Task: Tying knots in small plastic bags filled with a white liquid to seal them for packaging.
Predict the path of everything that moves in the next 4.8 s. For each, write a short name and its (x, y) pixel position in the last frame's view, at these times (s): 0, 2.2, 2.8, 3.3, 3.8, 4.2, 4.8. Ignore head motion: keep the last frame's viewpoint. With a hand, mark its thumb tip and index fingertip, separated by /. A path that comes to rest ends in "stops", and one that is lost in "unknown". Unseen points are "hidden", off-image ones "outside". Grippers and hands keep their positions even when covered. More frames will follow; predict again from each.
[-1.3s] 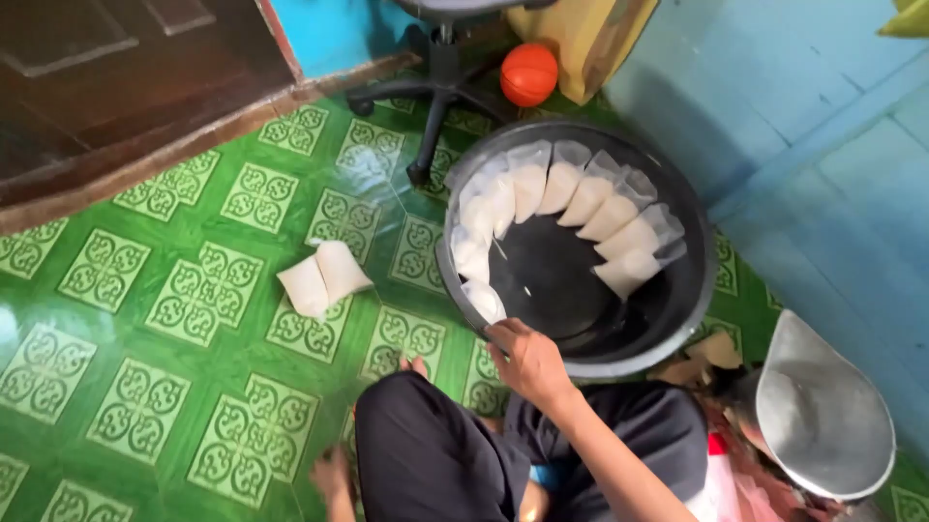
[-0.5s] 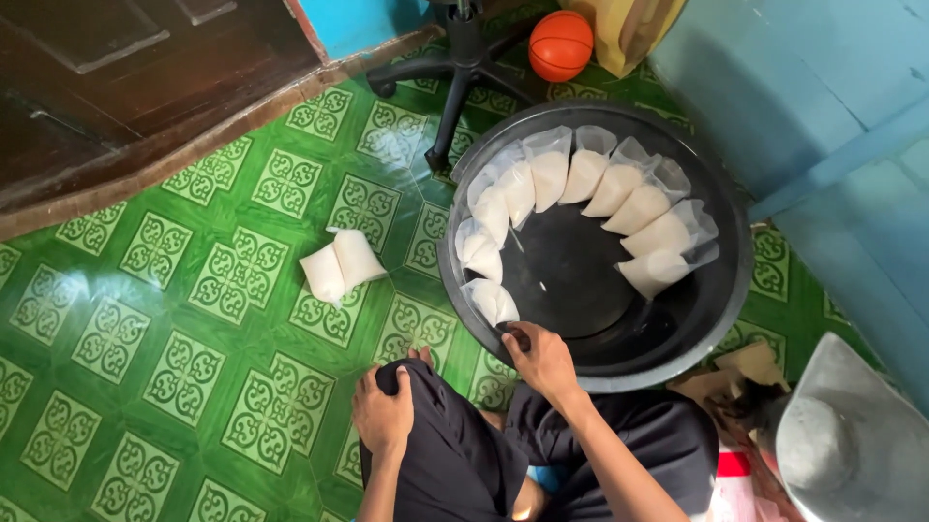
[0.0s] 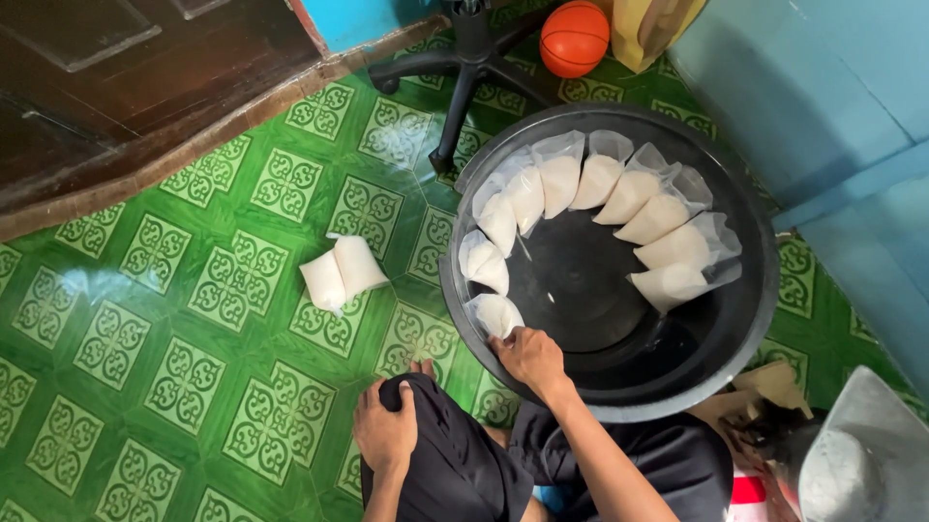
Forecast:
small plastic bag with white filling: (496, 315) outside outside outside outside outside outside
right hand: (493, 339)/(513, 350) outside outside outside outside outside (651, 479)/(722, 446)

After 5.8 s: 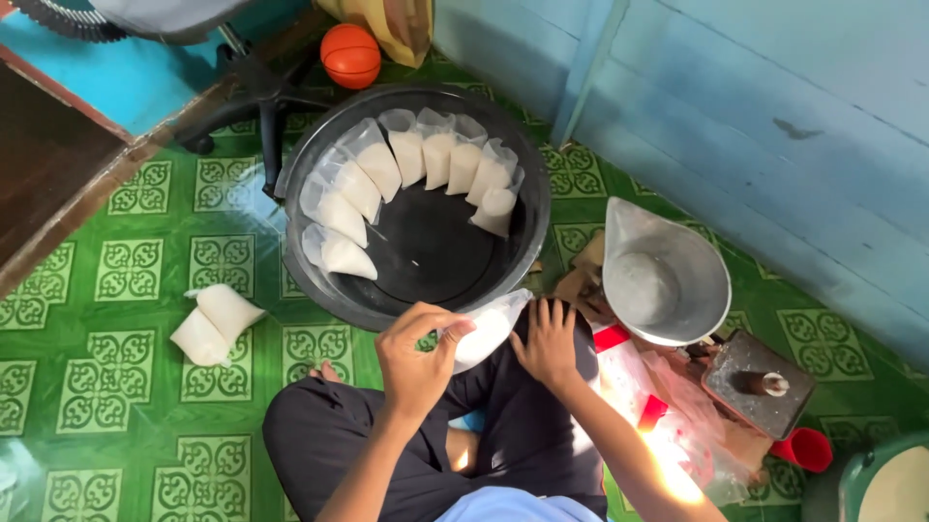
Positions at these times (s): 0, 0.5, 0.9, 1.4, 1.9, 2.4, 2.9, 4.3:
small plastic bag with white filling: (486, 331) (480, 324) (474, 346) (448, 356) (440, 348) (421, 372) (430, 385) (402, 351)
left hand: (475, 318)/(466, 325) (474, 319)/(466, 324) (464, 328)/(459, 335) (432, 447)/(411, 303) (485, 376)/(465, 325) (467, 387)/(459, 358) (459, 413)/(452, 379) (433, 368)/(403, 327)
right hand: (509, 336)/(534, 304) (525, 432)/(539, 398) (499, 367)/(479, 299) (476, 342)/(492, 341) (463, 364)/(424, 282) (388, 356)/(428, 297) (415, 337)/(462, 334) (496, 347)/(448, 312)

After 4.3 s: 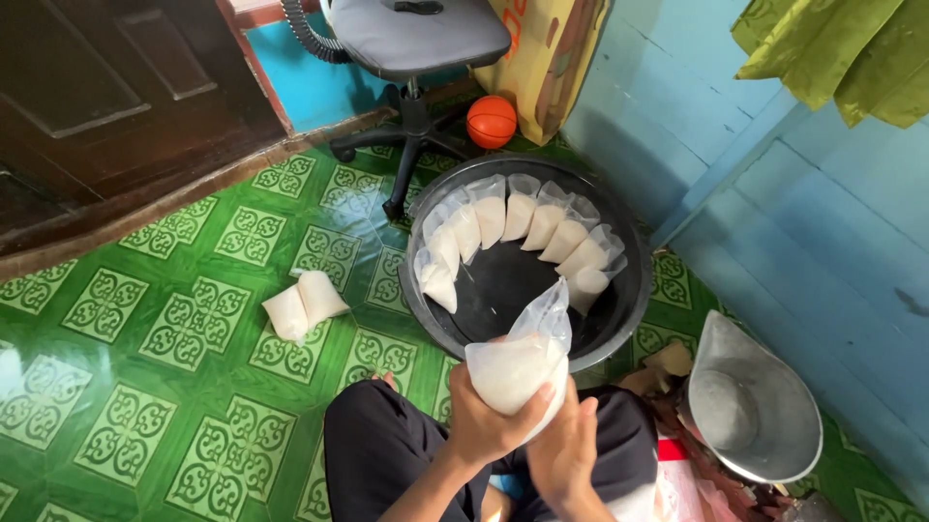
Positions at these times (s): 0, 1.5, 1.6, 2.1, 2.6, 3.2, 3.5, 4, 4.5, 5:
small plastic bag with white filling: (520, 370) (541, 390) (539, 383) (518, 397) (539, 436) (538, 415) (542, 385) (518, 359) (532, 358) (519, 359)
left hand: (546, 393)/(525, 350) (557, 423)/(547, 380) (556, 411)/(546, 370) (552, 415)/(543, 393) (556, 446)/(545, 431) (558, 436)/(549, 409) (549, 408)/(541, 381) (545, 378)/(535, 340) (518, 338)/(512, 336) (508, 323)/(508, 324)
right hand: (591, 400)/(545, 355) (592, 319)/(550, 316) (643, 332)/(593, 293) (514, 356)/(553, 351) (537, 384)/(573, 377) (568, 390)/(568, 357) (603, 400)/(590, 312) (552, 341)/(548, 344) (563, 331)/(559, 334) (545, 334)/(540, 337)

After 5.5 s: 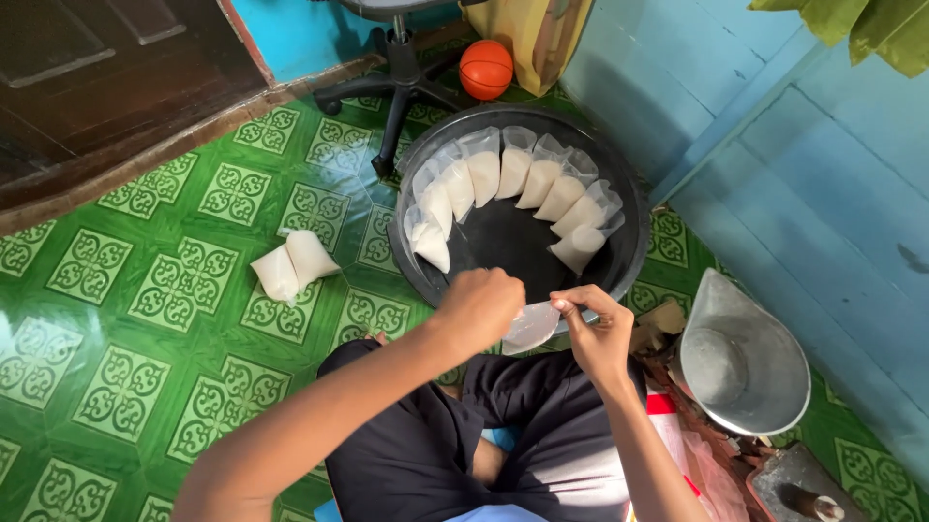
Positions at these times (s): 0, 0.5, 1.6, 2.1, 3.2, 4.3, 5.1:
small plastic bag with white filling: (531, 328) (533, 325) (523, 322) (525, 319) (527, 318) (516, 329) (511, 332)
left hand: (505, 313)/(504, 312) (529, 346)/(513, 312) (513, 316)/(499, 300) stops
right hand: (552, 299)/(550, 298) (548, 297)/(545, 299) (548, 299)/(544, 301) (529, 348)/(550, 260) (521, 327)/(527, 283) (533, 308)/(538, 307) (516, 312)/(542, 311)

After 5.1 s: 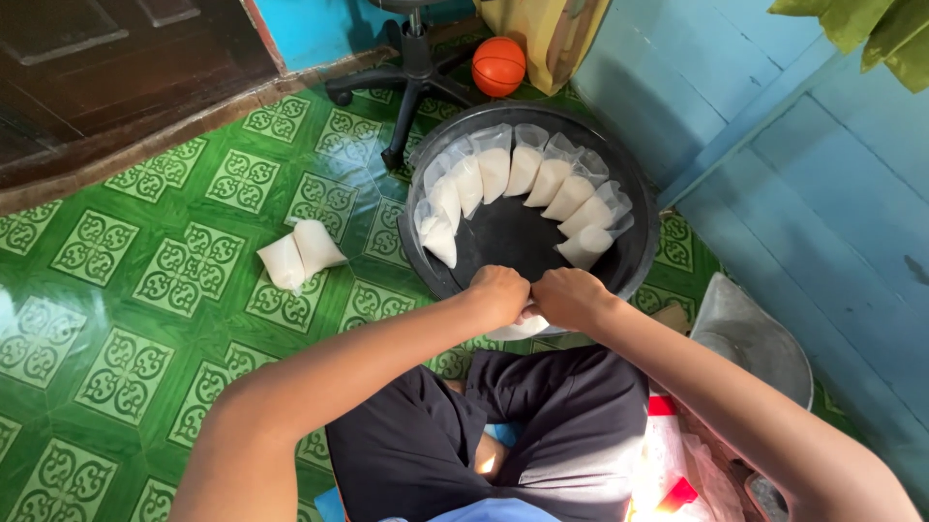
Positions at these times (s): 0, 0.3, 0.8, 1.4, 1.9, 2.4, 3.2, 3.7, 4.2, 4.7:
left hand: (519, 307)/(508, 300) (517, 309)/(506, 303) (519, 312)/(507, 306) (521, 316)/(508, 309) (516, 320)/(504, 313) (511, 311)/(503, 316) (503, 322)/(496, 333) (518, 326)/(504, 341) (523, 301)/(516, 323) (525, 312)/(521, 324)
right hand: (526, 306)/(552, 306) (526, 308)/(551, 307) (529, 310)/(552, 307) (538, 302)/(559, 311) (545, 299)/(559, 314) (552, 300)/(558, 317) (551, 322)/(555, 325) (542, 320)/(577, 333) (535, 296)/(576, 321) (538, 309)/(555, 322)

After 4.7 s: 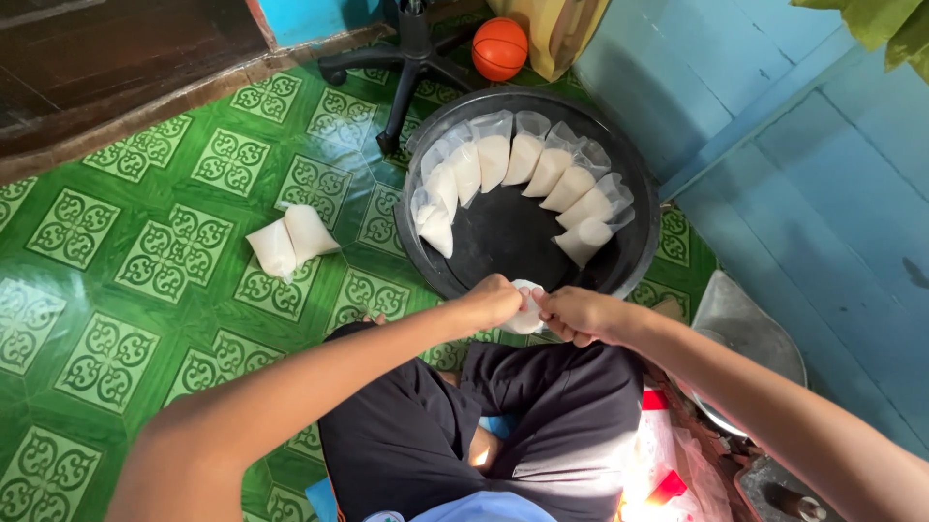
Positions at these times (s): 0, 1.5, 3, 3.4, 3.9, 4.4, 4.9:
small plastic bag with white filling: (524, 309) (515, 307) (575, 423) (558, 355) (538, 325) (532, 327) (512, 311)
left hand: (524, 305)/(519, 316) (507, 293)/(506, 292) (569, 362)/(556, 359) (534, 310)/(519, 311) (538, 287)/(512, 302) (526, 293)/(514, 307) (510, 303)/(505, 310)
right hand: (537, 302)/(555, 316) (534, 305)/(527, 309) (595, 340)/(591, 346) (583, 309)/(603, 313) (578, 269)/(580, 296) (548, 288)/(556, 293) (532, 297)/(536, 306)

